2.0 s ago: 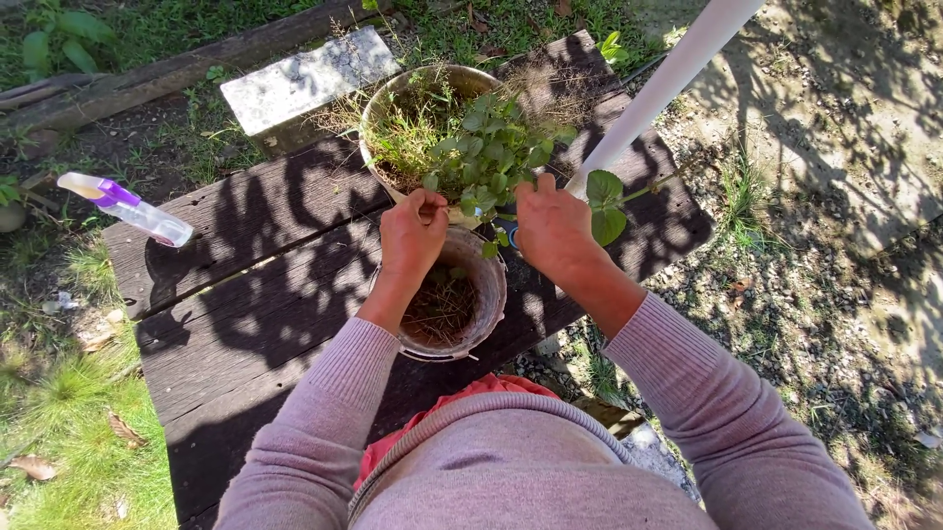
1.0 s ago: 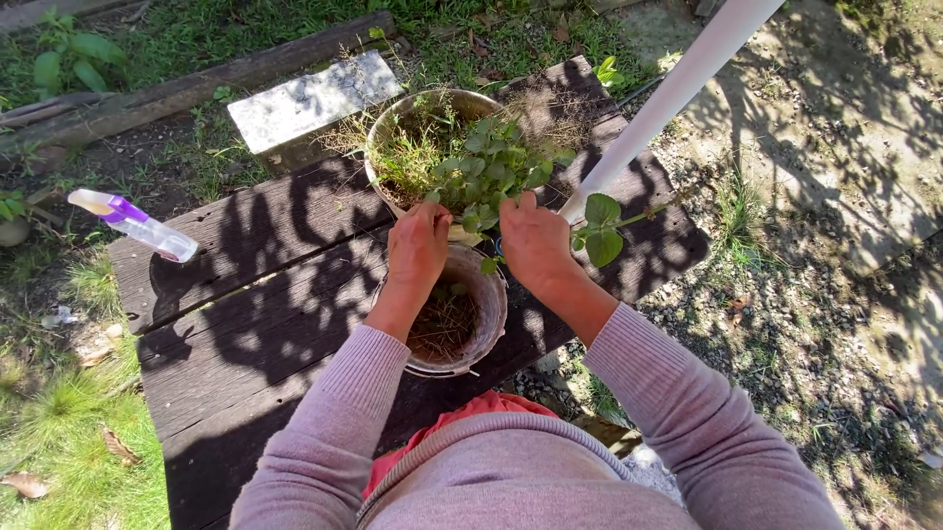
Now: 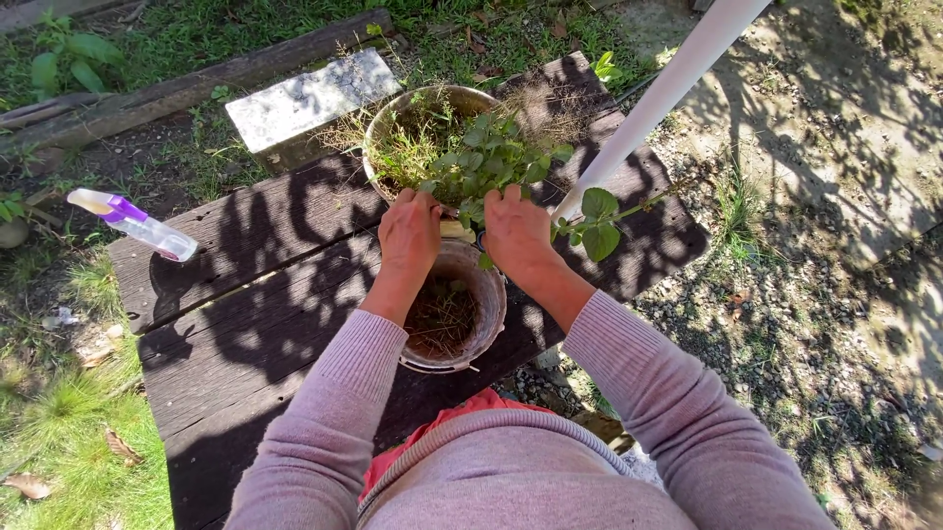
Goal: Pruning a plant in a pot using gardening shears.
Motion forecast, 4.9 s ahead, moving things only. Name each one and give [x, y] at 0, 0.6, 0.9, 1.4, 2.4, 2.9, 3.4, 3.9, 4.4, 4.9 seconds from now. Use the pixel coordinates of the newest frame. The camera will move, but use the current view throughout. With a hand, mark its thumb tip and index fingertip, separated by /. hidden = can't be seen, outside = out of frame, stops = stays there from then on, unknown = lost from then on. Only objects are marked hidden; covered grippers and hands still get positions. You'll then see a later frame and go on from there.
blue-handled scissors: [469, 219] [469, 224] [469, 231] [476, 233] [474, 287] [474, 273] [469, 220] [463, 215] [464, 227] [454, 224]
left hand: [437, 209]/[432, 207] [439, 213]/[432, 212] [434, 218]/[428, 218] [432, 214]/[425, 215] [443, 302]/[441, 292] [434, 224]/[429, 223] [433, 204]/[410, 165] [420, 192]/[419, 193] [424, 200]/[419, 198] [423, 200]/[419, 201]
right hand: [488, 240]/[499, 206] [489, 242]/[500, 214] [487, 251]/[502, 215] [495, 250]/[510, 215] [489, 305]/[503, 270] [488, 297]/[507, 280] [482, 244]/[503, 222] [484, 228]/[495, 208] [476, 249]/[502, 226] [474, 233]/[480, 217]

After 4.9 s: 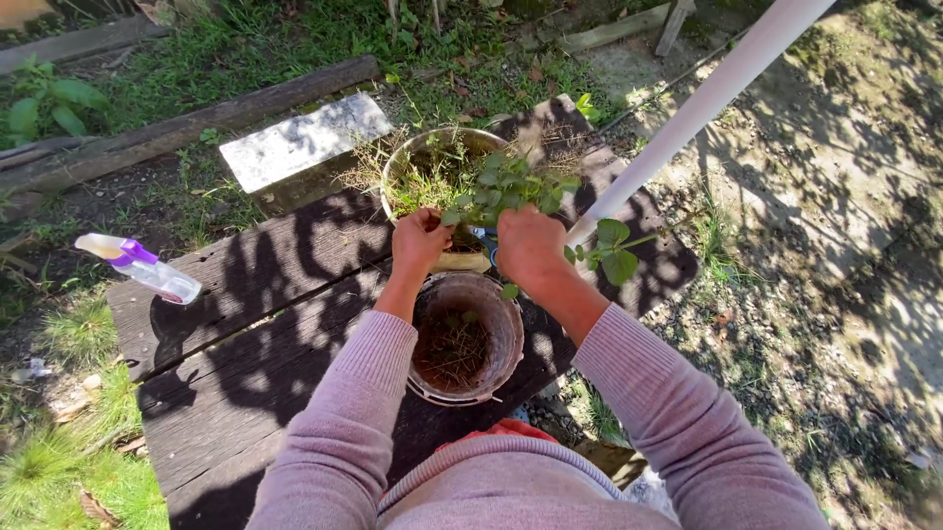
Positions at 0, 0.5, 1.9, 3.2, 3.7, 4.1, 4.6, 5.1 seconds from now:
blue-handled scissors: [488, 238] [498, 235] [490, 311] [497, 240] [494, 241] [488, 240] stops
left hand: [453, 219]/[447, 220] [446, 214]/[442, 216] [472, 329]/[466, 326] [442, 230]/[436, 224] [440, 228]/[429, 229] [443, 224]/[435, 226] stops
right hand: [508, 246]/[511, 231] [516, 249]/[526, 220] [512, 313]/[509, 306] [522, 237]/[525, 215] [516, 232]/[517, 209] [506, 231]/[507, 212] [509, 234]/[508, 211] [497, 230]/[495, 219]

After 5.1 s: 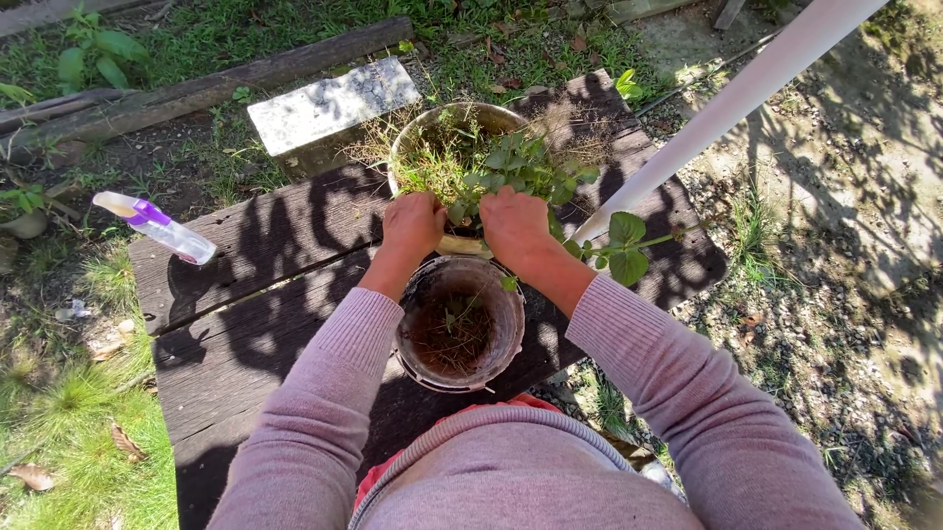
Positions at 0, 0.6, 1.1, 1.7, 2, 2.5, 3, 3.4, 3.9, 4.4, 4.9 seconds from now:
right hand: [495, 223]/[494, 212] [506, 232]/[511, 205] [498, 232]/[503, 207] [515, 228]/[519, 196] [508, 227]/[507, 200] [504, 243]/[514, 200] [513, 231]/[516, 196] [504, 225]/[502, 205] [506, 224]/[502, 194] [508, 227]/[506, 196] [503, 218]/[502, 211]

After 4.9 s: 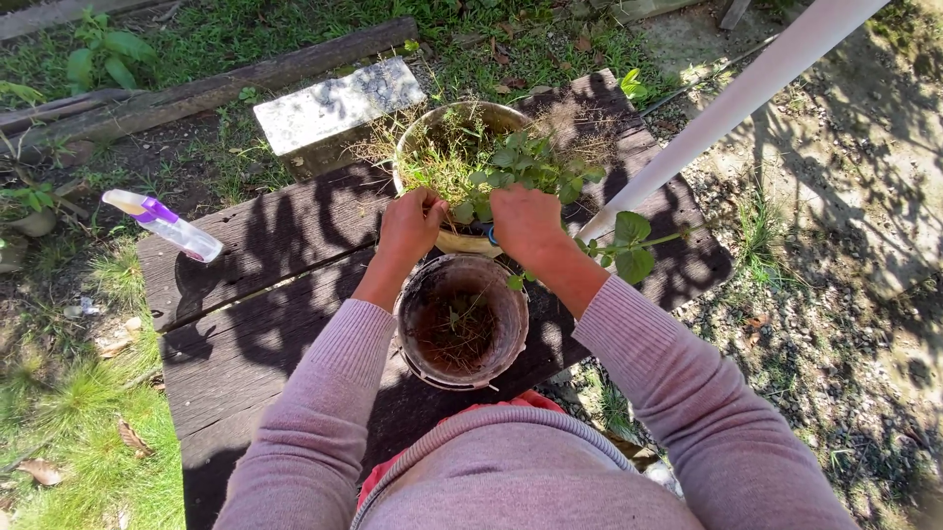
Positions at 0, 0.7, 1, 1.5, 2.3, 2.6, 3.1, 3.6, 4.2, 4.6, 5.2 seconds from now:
blue-handled scissors: [489, 231] [478, 302] [486, 316] [480, 259] [481, 240] stops
left hand: [446, 205]/[436, 206] [451, 298]/[447, 297] [443, 310]/[449, 298] [437, 244]/[436, 239] [422, 220]/[419, 220] [419, 220]/[421, 220] [422, 217]/[423, 215] [424, 215]/[424, 212] [426, 214]/[424, 211] [422, 216]/[424, 209] [423, 224]/[420, 223]
right hand: [506, 217]/[504, 210] [498, 295]/[497, 285] [499, 304]/[501, 298] [506, 276]/[509, 237] [497, 229]/[503, 210] [496, 231]/[504, 208] [488, 224]/[491, 213] [493, 231]/[502, 210] [486, 222]/[490, 209] [492, 227]/[497, 205] [500, 220]/[504, 202]

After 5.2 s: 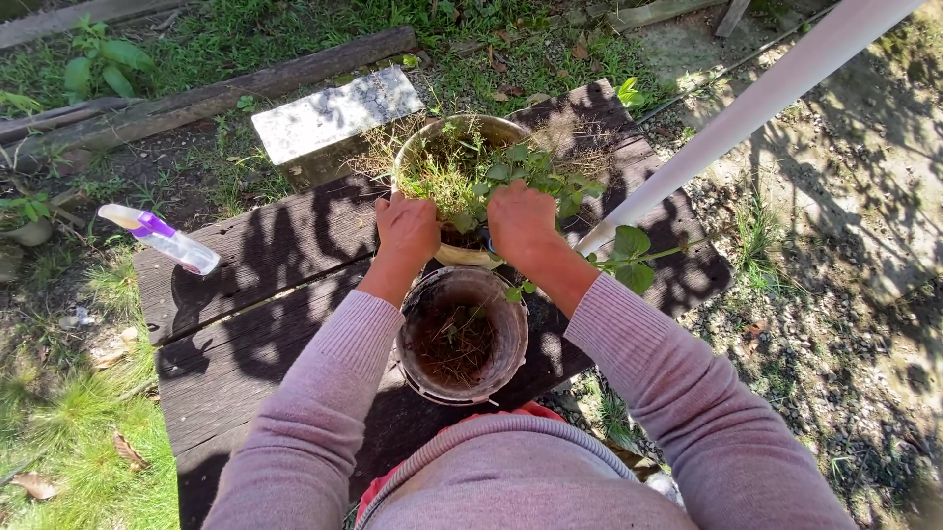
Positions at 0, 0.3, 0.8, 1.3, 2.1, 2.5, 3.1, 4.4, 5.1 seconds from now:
blue-handled scissors: [488, 240] [483, 246] hidden hidden hidden [475, 230] [485, 311] [460, 318] [478, 284]
left hand: [428, 228]/[425, 227] [423, 224]/[424, 220] [432, 225]/[429, 230] [430, 228]/[430, 226] [435, 226]/[431, 220] [436, 214]/[430, 210] [450, 305]/[447, 300] [451, 275]/[447, 268] [460, 243]/[459, 229]
right hand: [505, 223]/[509, 205] [499, 233]/[505, 210] [490, 223]/[491, 211] [496, 237]/[497, 222] [496, 227]/[494, 221] [497, 243]/[510, 222] [486, 327]/[512, 335] [453, 345]/[475, 351] [471, 316]/[503, 320]

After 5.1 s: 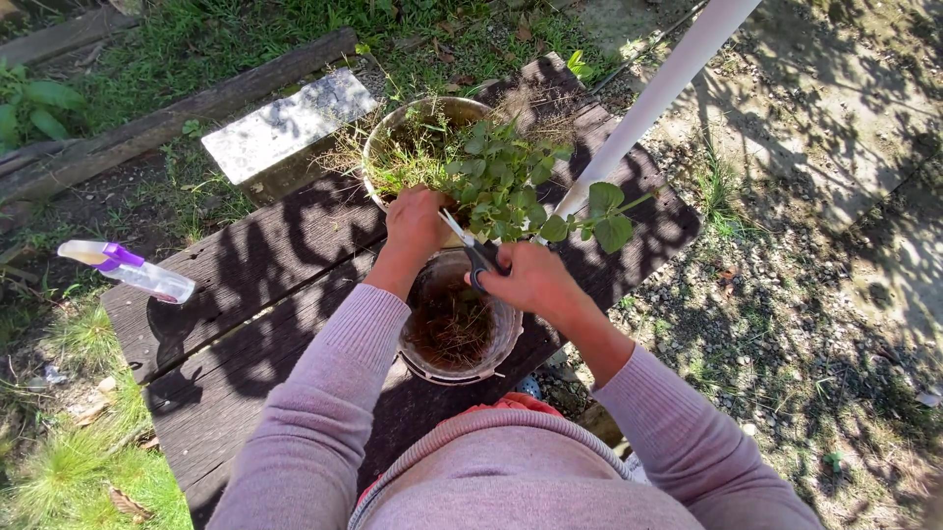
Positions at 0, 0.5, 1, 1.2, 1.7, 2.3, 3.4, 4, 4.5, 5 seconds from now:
blue-handled scissors: [474, 250] [485, 229] [477, 225] [481, 225] [471, 228] [462, 222] [458, 222] [472, 253] [486, 322] [487, 322]
left hand: [449, 218]/[446, 206] [438, 215]/[441, 206] [449, 228]/[448, 210] [454, 219]/[454, 209] [431, 209]/[423, 196] [435, 209]/[427, 197] [433, 208]/[422, 202] [433, 246]/[423, 248] [443, 328]/[435, 317] [445, 339]/[441, 335]
right hand: [473, 281]/[504, 282] [507, 233]/[512, 221] [500, 214]/[503, 202] [505, 221]/[510, 207] [490, 247]/[502, 216] [479, 229]/[487, 214] [482, 233]/[484, 228] [488, 274]/[511, 249] [504, 336]/[518, 317] [504, 342]/[522, 322]

